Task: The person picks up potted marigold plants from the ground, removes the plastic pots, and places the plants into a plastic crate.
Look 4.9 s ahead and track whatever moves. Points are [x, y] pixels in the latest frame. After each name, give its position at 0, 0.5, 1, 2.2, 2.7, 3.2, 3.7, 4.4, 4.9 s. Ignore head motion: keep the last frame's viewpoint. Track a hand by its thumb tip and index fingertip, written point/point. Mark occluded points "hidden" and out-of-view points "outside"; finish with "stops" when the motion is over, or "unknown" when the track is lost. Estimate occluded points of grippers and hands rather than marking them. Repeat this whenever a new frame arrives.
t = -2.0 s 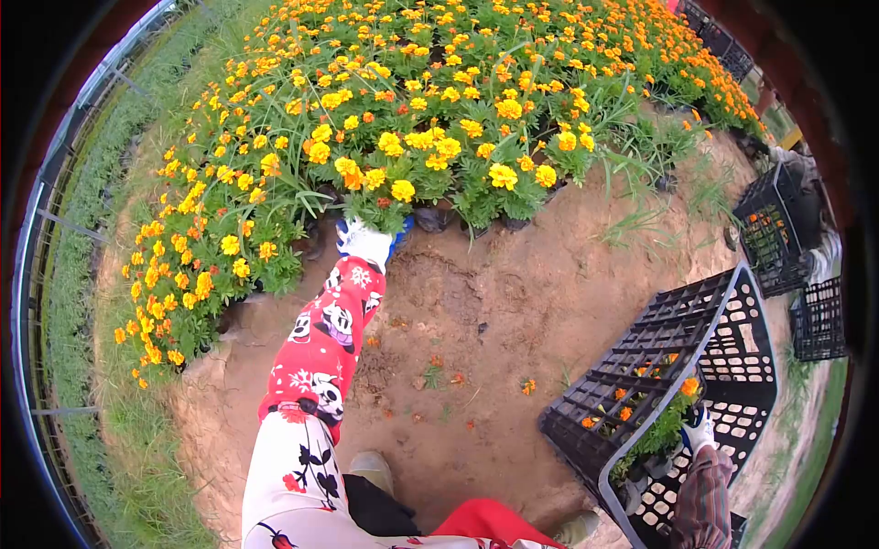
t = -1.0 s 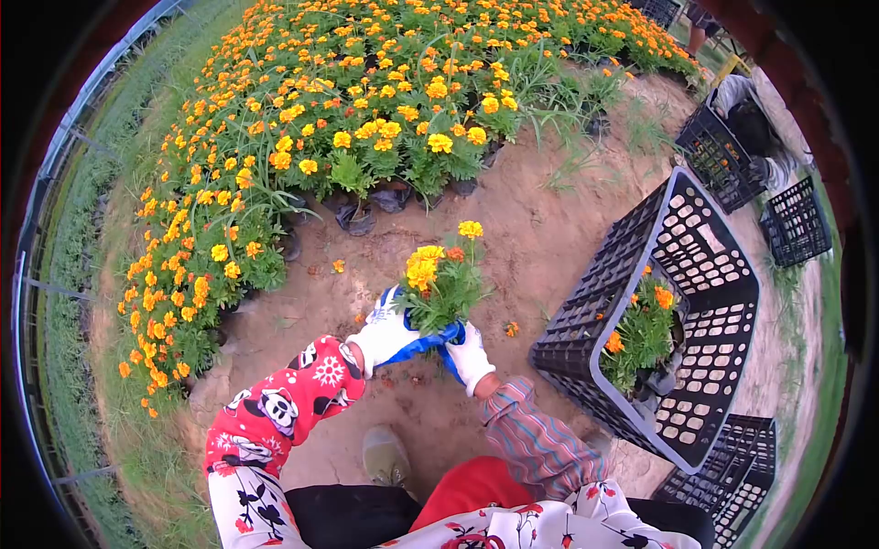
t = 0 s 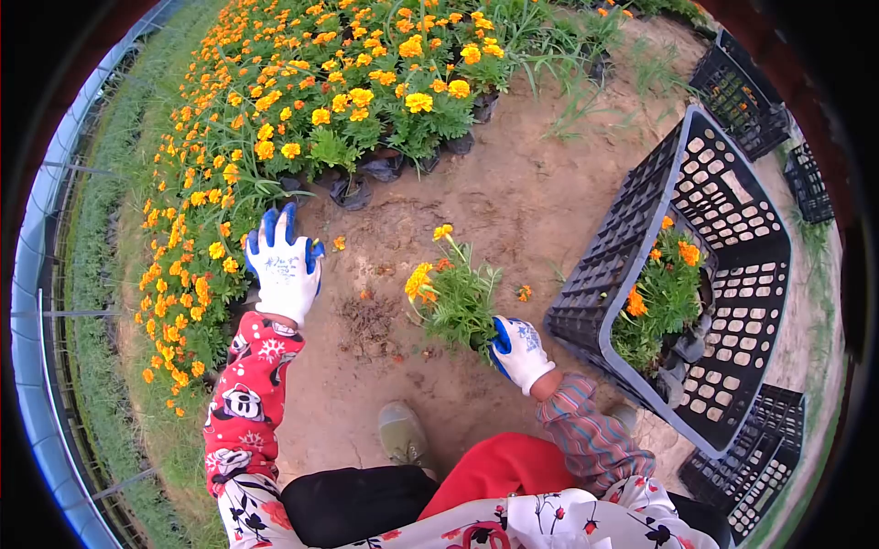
marigold plant with yellow-orange blooms: [457, 301] [442, 329] [486, 295] [425, 268] [724, 205] [670, 253] [682, 254] stops
leafy marigold plant with buds: [336, 159] [336, 159] [336, 159] [523, 269] [763, 199] [693, 245] stops
potted marigold with yellow and dark orange blooms: [260, 252] [260, 252] [260, 252] [260, 252] [260, 252] [260, 252] [260, 252] [316, 248] [375, 289]
left hand: [325, 255]/[318, 243] [412, 304]/[402, 295] [356, 203]/[334, 196] [362, 191]/[376, 179] [396, 253]/[401, 253] [370, 315]/[372, 313] [289, 282]/[268, 282] [345, 272]/[350, 260] [396, 317]/[405, 301]
right hand: [487, 342]/[491, 320] [483, 353]/[476, 330] [506, 332]/[503, 305] [472, 328]/[468, 323] [738, 234]/[737, 228] [700, 259]/[713, 234] [717, 234]/[726, 214] [408, 355]/[410, 300] [390, 327]/[400, 301]

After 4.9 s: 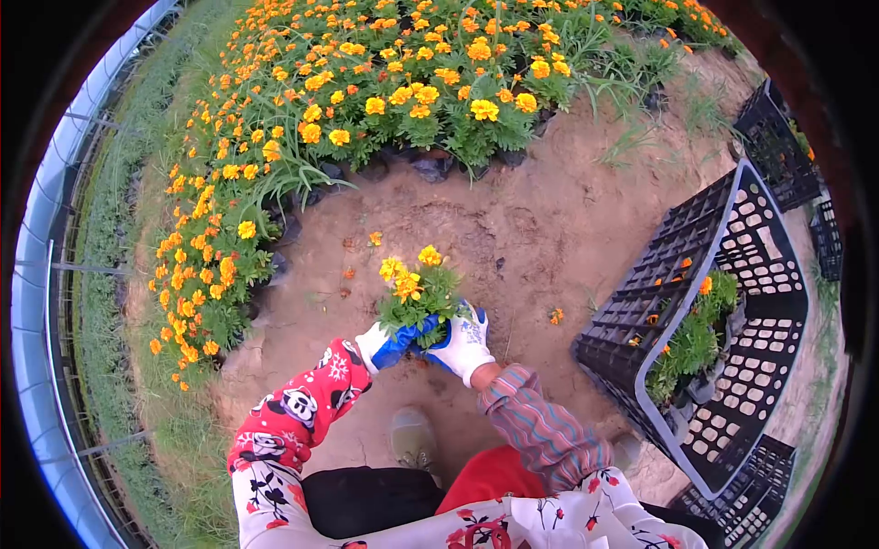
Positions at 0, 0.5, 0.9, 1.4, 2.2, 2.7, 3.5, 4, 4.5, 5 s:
potted marigold with yellow and dark orange blooms: [419, 298] [421, 314] [397, 311] [636, 295] [649, 369] [638, 377] hidden hidden hidden hidden
potted marigold with three round blooms: hidden hidden hidden hidden hidden hidden [242, 277] [233, 263] [332, 284] [483, 309]
left hand: [435, 328]/[444, 312] [396, 312]/[391, 278] [339, 286]/[339, 271] [364, 295]/[360, 273] [386, 349]/[383, 331] [383, 360]/[378, 342] [328, 311]/[307, 312] [263, 248]/[268, 259] [360, 295]/[364, 284] [419, 320]/[410, 297]
right hand: [423, 335]/[436, 309] [430, 337]/[436, 323] [423, 343]/[434, 330] [612, 404]/[611, 363] [641, 374]/[632, 368] [628, 364]/[639, 318] [637, 356]/[639, 334] [748, 280]/[745, 245] [421, 370]/[429, 318] [484, 350]/[485, 339]

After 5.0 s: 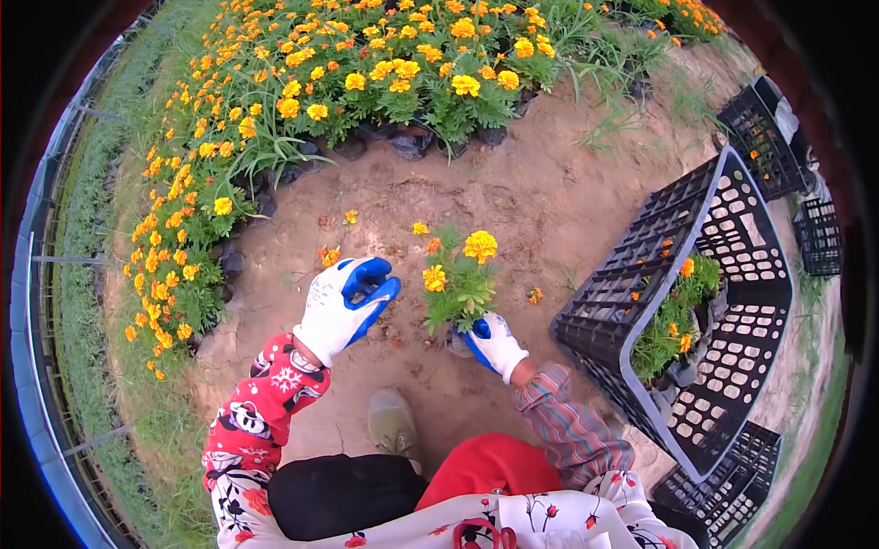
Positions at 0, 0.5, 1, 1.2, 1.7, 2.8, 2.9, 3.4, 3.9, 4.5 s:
potted marigold with three round blooms: [460, 285] [437, 299] [430, 306] [429, 311] [422, 329] [499, 274] stops
potted marigold with small blooms and pale leaves: hidden hidden hidden hidden [206, 288] [205, 285] [218, 279] [418, 298] [399, 309] [410, 336]
left hand: [395, 293]/[385, 270] [405, 319]/[408, 284] [370, 302]/[386, 267] [376, 305]/[389, 288] [392, 320]/[413, 283] [226, 294]/[215, 288] [240, 301]/[233, 293] [368, 319]/[367, 302] [351, 302]/[347, 296] [389, 327]/[388, 314]
right hand: [462, 329]/[462, 318] [451, 347]/[450, 336] [466, 353]/[463, 339] [464, 357]/[462, 340] [460, 366]/[460, 355] [517, 308]/[516, 293] [500, 324]/[501, 312] [437, 343]/[440, 322] [435, 354]/[438, 340] [446, 372]/[449, 358]

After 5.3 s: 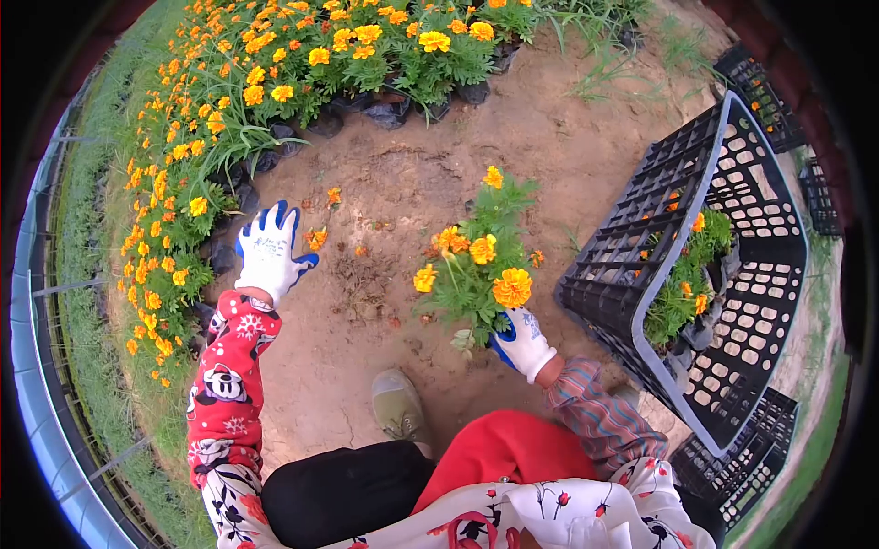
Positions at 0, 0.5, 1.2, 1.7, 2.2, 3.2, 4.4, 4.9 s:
potted marigold with three round blooms: [500, 233] [552, 197] [458, 147] [812, 142] [686, 252] [676, 249] [688, 237] hidden
potted marigold with small blooms and pale leaves: [460, 285] [565, 216] [513, 170] hidden [692, 288] [676, 278] [686, 258] hidden
left hand: [313, 257]/[301, 217] [498, 267]/[500, 220] [462, 239]/[482, 218] [760, 205]/[777, 167] [662, 265]/[664, 253] [667, 261]/[664, 243] [504, 257]/[481, 242] [253, 261]/[254, 270]
right hand: [487, 333]/[490, 312] [519, 239]/[509, 232] [500, 221]/[515, 186] [824, 297]/[815, 253] [805, 326]/[804, 313] [667, 306]/[677, 287] [672, 299]/[684, 264] [697, 259]/[693, 210]

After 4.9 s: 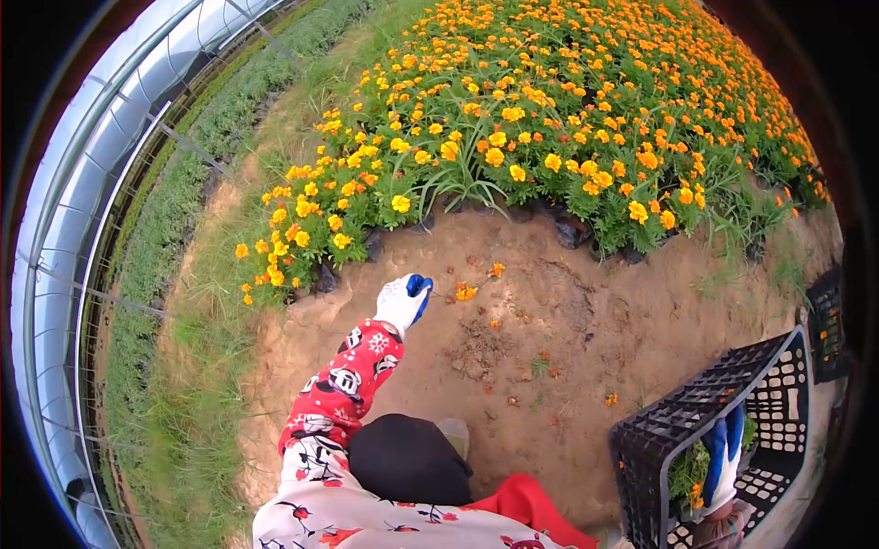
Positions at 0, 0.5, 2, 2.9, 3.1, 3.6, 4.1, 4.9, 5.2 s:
left hand: [427, 280]/[419, 285] [352, 177]/[340, 178] [362, 200]/[366, 191] [394, 184]/[389, 183] [387, 185]/[384, 185] [341, 172]/[344, 167] [362, 188]/[358, 180] [376, 271]/[382, 274] [288, 231]/[284, 227]
right hand: [720, 434]/[732, 404] [685, 433]/[668, 423] [664, 406]/[672, 376] [662, 411]/[676, 399] [661, 411]/[678, 386] [672, 400]/[683, 375] stops

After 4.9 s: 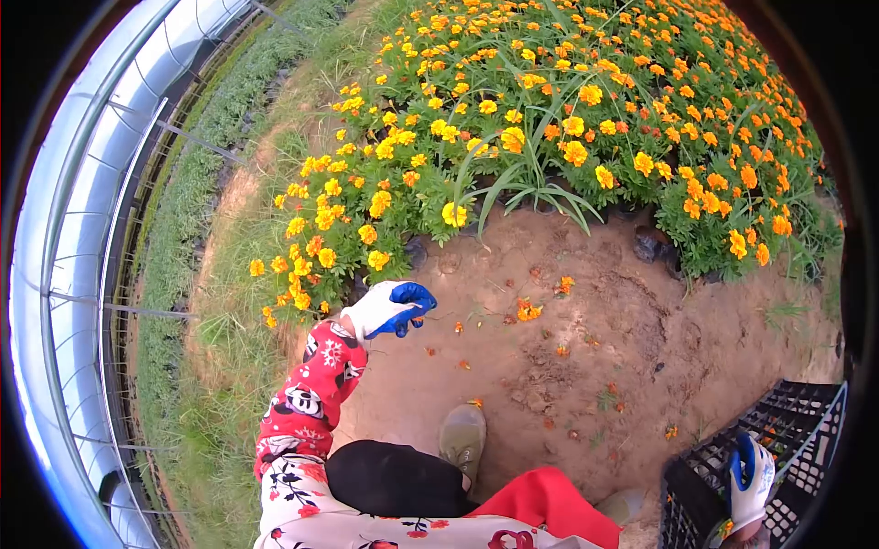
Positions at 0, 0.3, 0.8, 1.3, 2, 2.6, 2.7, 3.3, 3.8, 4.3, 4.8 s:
potted marigold with clustered golden blooms: [368, 261] [368, 261] [368, 261] [368, 261] [369, 300] [488, 321] [472, 314] [556, 319] [573, 304] [521, 342] [641, 437]
potted marigold with orange blooms: hidden hidden hidden [293, 280] [293, 280] [293, 280] [293, 280] [293, 280] [312, 254] [439, 308] hidden
left hand: [428, 313]/[434, 311] [308, 253]/[302, 246] [299, 233]/[299, 232] [325, 286]/[310, 276] [372, 305]/[367, 291] [457, 341]/[455, 323] [427, 329]/[430, 317] [326, 297]/[319, 296] [347, 279]/[337, 267] [415, 317]/[420, 306] [717, 272]/[731, 221]
right hand: [741, 462]/[750, 440] [738, 463]/[747, 439] [738, 463]/[746, 441] [739, 464]/[747, 441] [714, 458]/[723, 428] [521, 346]/[521, 323] [519, 333]/[519, 311] [573, 352]/[575, 328] [572, 333]/[575, 322] [544, 352]/[543, 344] [756, 290]/[696, 306]

